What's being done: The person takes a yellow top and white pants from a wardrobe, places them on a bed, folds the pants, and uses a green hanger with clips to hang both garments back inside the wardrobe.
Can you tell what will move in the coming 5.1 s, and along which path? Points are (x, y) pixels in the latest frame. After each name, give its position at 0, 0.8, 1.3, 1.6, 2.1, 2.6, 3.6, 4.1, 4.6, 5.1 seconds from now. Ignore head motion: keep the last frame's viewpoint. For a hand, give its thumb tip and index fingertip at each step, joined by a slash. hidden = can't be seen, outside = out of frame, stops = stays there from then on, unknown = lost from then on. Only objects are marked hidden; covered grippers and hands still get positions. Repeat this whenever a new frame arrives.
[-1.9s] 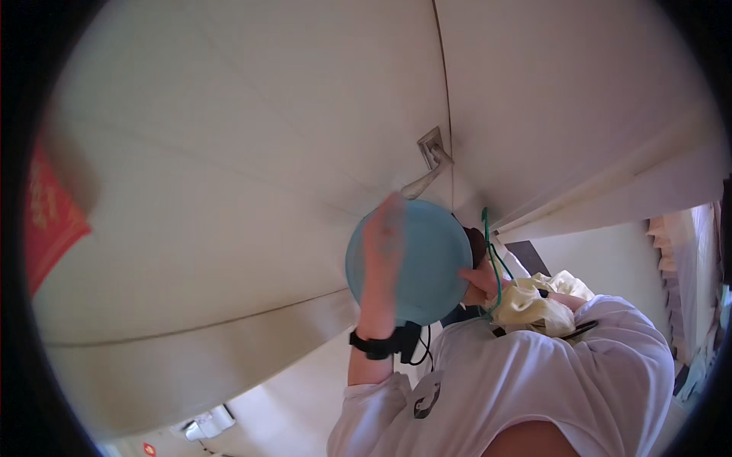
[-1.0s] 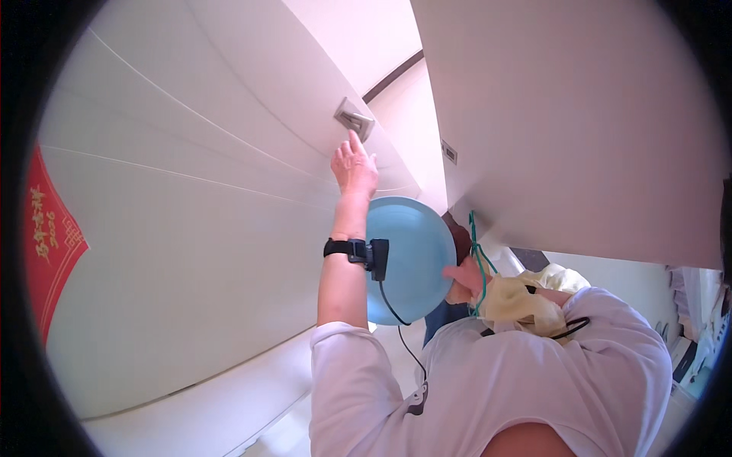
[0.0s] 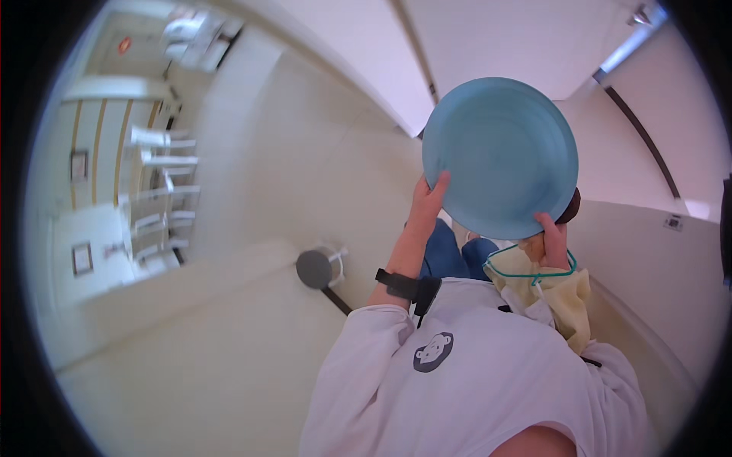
light blue plastic basin: (500, 158) (483, 191) (494, 237) (482, 243) (413, 279) (402, 251) (442, 295) (484, 256) (470, 250) (453, 242)
round gray rolling stool: (317, 268) (317, 268) (252, 314) (247, 319) hidden hidden hidden (366, 213) (334, 220) (324, 246)
maroon and teal cloth bundle: (571, 206) hidden hidden hidden (509, 282) (491, 253) (522, 301) (570, 301) (565, 291) (559, 280)
small beige rolled cloth: (532, 246) (524, 280) (556, 336) (549, 339) (496, 341) (480, 309) (502, 357) (527, 356) (519, 349) (509, 341)
yellow top: (555, 299) (557, 320) (588, 365) (583, 366) (560, 342) (549, 316) (560, 374) (569, 389) (569, 377) (569, 365)
white pants: hidden hidden hidden hidden hidden hidden (541, 333) (547, 326) (553, 317) (559, 307)
green clothes hanger: (532, 271) (536, 306) (600, 353) (597, 354) (531, 345) (512, 305) (531, 354) (566, 359) (564, 352) (562, 345)
left hand: (446, 173)/(447, 167) (367, 224)/(376, 215) (290, 327)/(281, 322) (273, 326)/(265, 328) (353, 334)/(360, 327) unknown
right hand: (539, 213)/(542, 198) (523, 249)/(518, 243) (548, 299)/(533, 289) (545, 303)/(528, 290) (482, 312)/(480, 291) (466, 278)/(460, 267) (494, 327)/(496, 308) (534, 318)/(540, 295) unknown

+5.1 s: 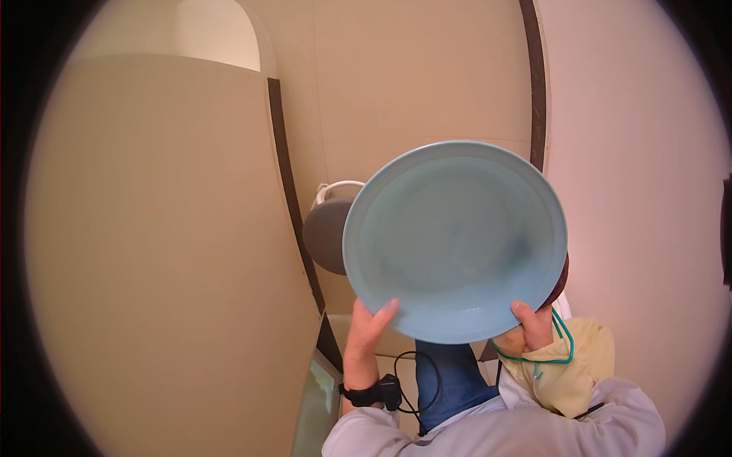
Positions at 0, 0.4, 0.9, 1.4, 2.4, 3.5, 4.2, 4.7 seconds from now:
light blue plastic basin: (455, 242) (400, 190) (305, 152) (373, 420) stops
maroon and teal cloth bundle: (560, 280) (519, 265) (513, 297) (519, 283) hidden (273, 408) stops
small beige rolled cloth: (510, 342) (511, 337) (521, 384) (514, 364) (429, 394) (513, 324) (281, 350) (226, 301)
yellow top: (570, 366) (570, 367) (589, 386) (576, 382) (502, 351) (543, 374) (309, 359) (242, 283)
white pants: (560, 307) (566, 305) (549, 246) (565, 291) (474, 335) hidden hidden hidden
green clothes hanger: (563, 345) (566, 348) (581, 376) (571, 365) (423, 349) (542, 345) (291, 341) (233, 281)
green clothes hanger: hidden (572, 345) (588, 374) hidden hidden hidden hidden (234, 279)
left hand: (390, 300)/(387, 278) (371, 257)/(362, 240) (325, 191)/(323, 187) (388, 224)/(396, 222) (332, 413)/(327, 410) (574, 270)/(590, 222) (289, 347)/(283, 335) (231, 307)/(228, 301)
right hand: (514, 307)/(524, 275) (532, 301)/(529, 275) (529, 365)/(527, 315) (513, 340)/(531, 298) (399, 385)/(388, 374) (524, 290)/(525, 285) (271, 344)/(267, 341) (225, 301)/(217, 296)

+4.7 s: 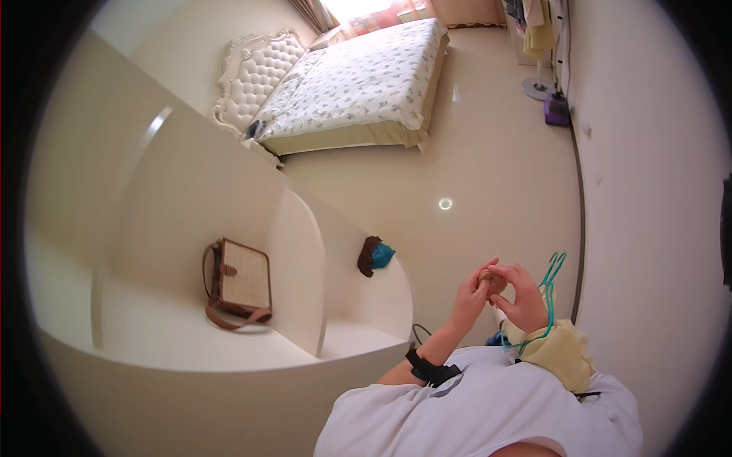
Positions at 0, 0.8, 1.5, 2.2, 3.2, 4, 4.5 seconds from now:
small beige rolled cloth: (493, 281) (353, 107) (290, 134) (278, 136) (256, 155) (259, 188) hidden
frosted floral sliding wardrobe door: hidden (243, 88) (233, 112) (226, 129) (230, 159) (209, 166) (209, 166)
yellow top: (555, 352) (401, 83) (331, 64) (309, 71) (260, 120) (244, 137) (241, 140)
green clothes hanger: (547, 303) (386, 80) (319, 73) (299, 81) (253, 133) (239, 151) (236, 152)
green clothes hanger: (552, 303) (388, 78) (319, 72) (300, 80) (253, 132) (239, 150) (236, 151)
left hand: (488, 286)/(492, 264) (354, 106)/(355, 102) (289, 129)/(281, 144) (277, 131)/(269, 143) (258, 153)/(249, 163) (259, 186)/(258, 190) (236, 206)/(233, 208)
right hand: (496, 296)/(494, 273) (362, 95)/(356, 90) (309, 86)/(305, 88) (292, 92)/(289, 95) (251, 143)/(243, 149) (239, 160)/(234, 166) (234, 162)/(228, 167)

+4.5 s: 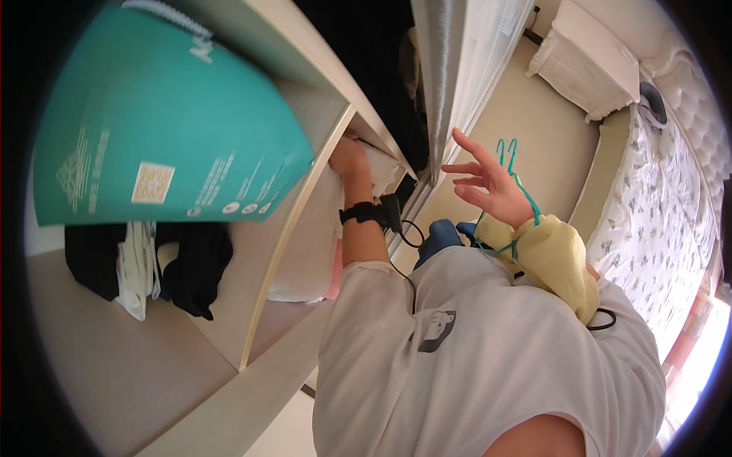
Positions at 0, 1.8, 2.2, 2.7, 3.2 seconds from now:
frosted floral sliding wardrobe door: (480, 63) (480, 63) (480, 63) (480, 63) outside
yellow top: (551, 263) (504, 234) (502, 232) (511, 227) (588, 232)
green clothes hanger: (524, 194) (457, 175) (458, 175) (466, 168) (550, 169)
green clothes hanger: (528, 194) hidden hidden hidden (544, 174)
left hand: (351, 137)/(342, 129) (335, 118)/(332, 113) (352, 116)/(342, 116) (342, 107)/(339, 102) (481, 153)/(444, 118)
right hand: (459, 189)/(459, 131) (395, 192)/(387, 163) (397, 190)/(389, 163) (399, 184)/(391, 158) (469, 167)/(463, 138)

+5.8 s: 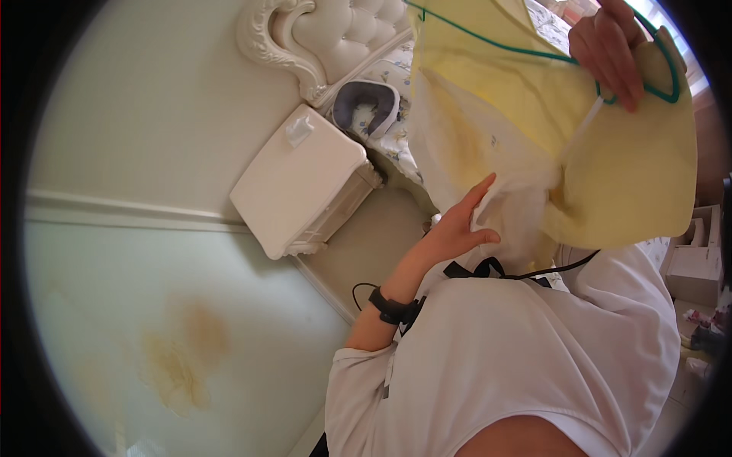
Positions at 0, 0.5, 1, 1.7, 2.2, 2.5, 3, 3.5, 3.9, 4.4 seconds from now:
frosted floral sliding wardrobe door: (172, 343) (172, 343) (172, 343) (172, 343) (205, 380) (187, 390) (109, 364) (145, 362) (159, 329) (159, 329)
frosted floral sliding wardrobe door: hidden hidden hidden hidden hidden hidden (72, 219) (114, 267) (140, 282) (147, 313)
yellow top: (583, 137) (517, 90) (529, 118) stops
white pants: (486, 171) (477, 152) (484, 163) stops
green clothes hanger: (549, 46) (513, 60) (503, 133) stops
green clothes hanger: (555, 46) (503, 44) hidden hidden hidden hidden hidden hidden hidden hidden
left hand: (505, 242)/(494, 173) (434, 133)/(430, 131) (330, 224)/(327, 226) (233, 347)/(225, 345) (264, 326)/(255, 322) (212, 308)/(203, 302) (127, 221)/(115, 218) (165, 262)/(158, 262) (187, 279)/(182, 279) (193, 275)/(182, 277)
right hand: (599, 30)/(554, 57) (521, 65)/(522, 65) (418, 164)/(416, 163) (146, 227)/(148, 222) (145, 239)/(148, 222) (130, 245)/(137, 228) (118, 197)/(120, 193) (138, 201)/(140, 195) (159, 232)/(158, 221) (175, 269)/(171, 257)

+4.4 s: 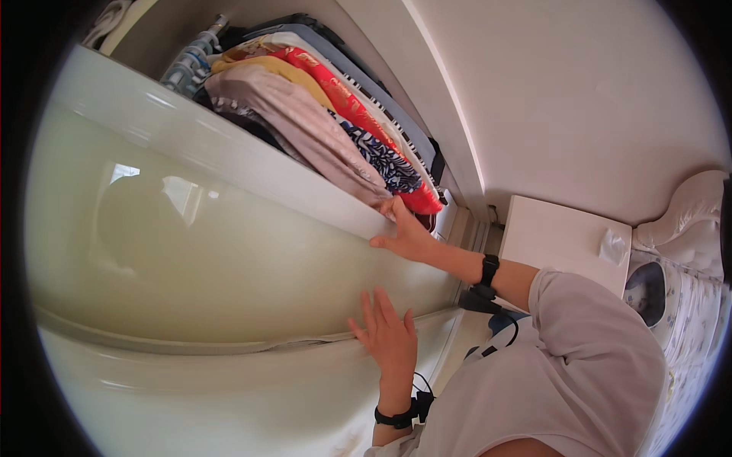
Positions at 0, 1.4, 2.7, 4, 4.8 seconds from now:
white pants: (623, 394) (623, 394) (623, 394) (654, 425) hidden
green clothes hanger: (648, 393) (648, 393) (670, 381) hidden hidden
left hand: (408, 315)/(382, 294) (557, 321)/(551, 322) unknown
right hand: (371, 244)/(383, 213) (547, 317)/(541, 323) (669, 404)/(669, 404) unknown

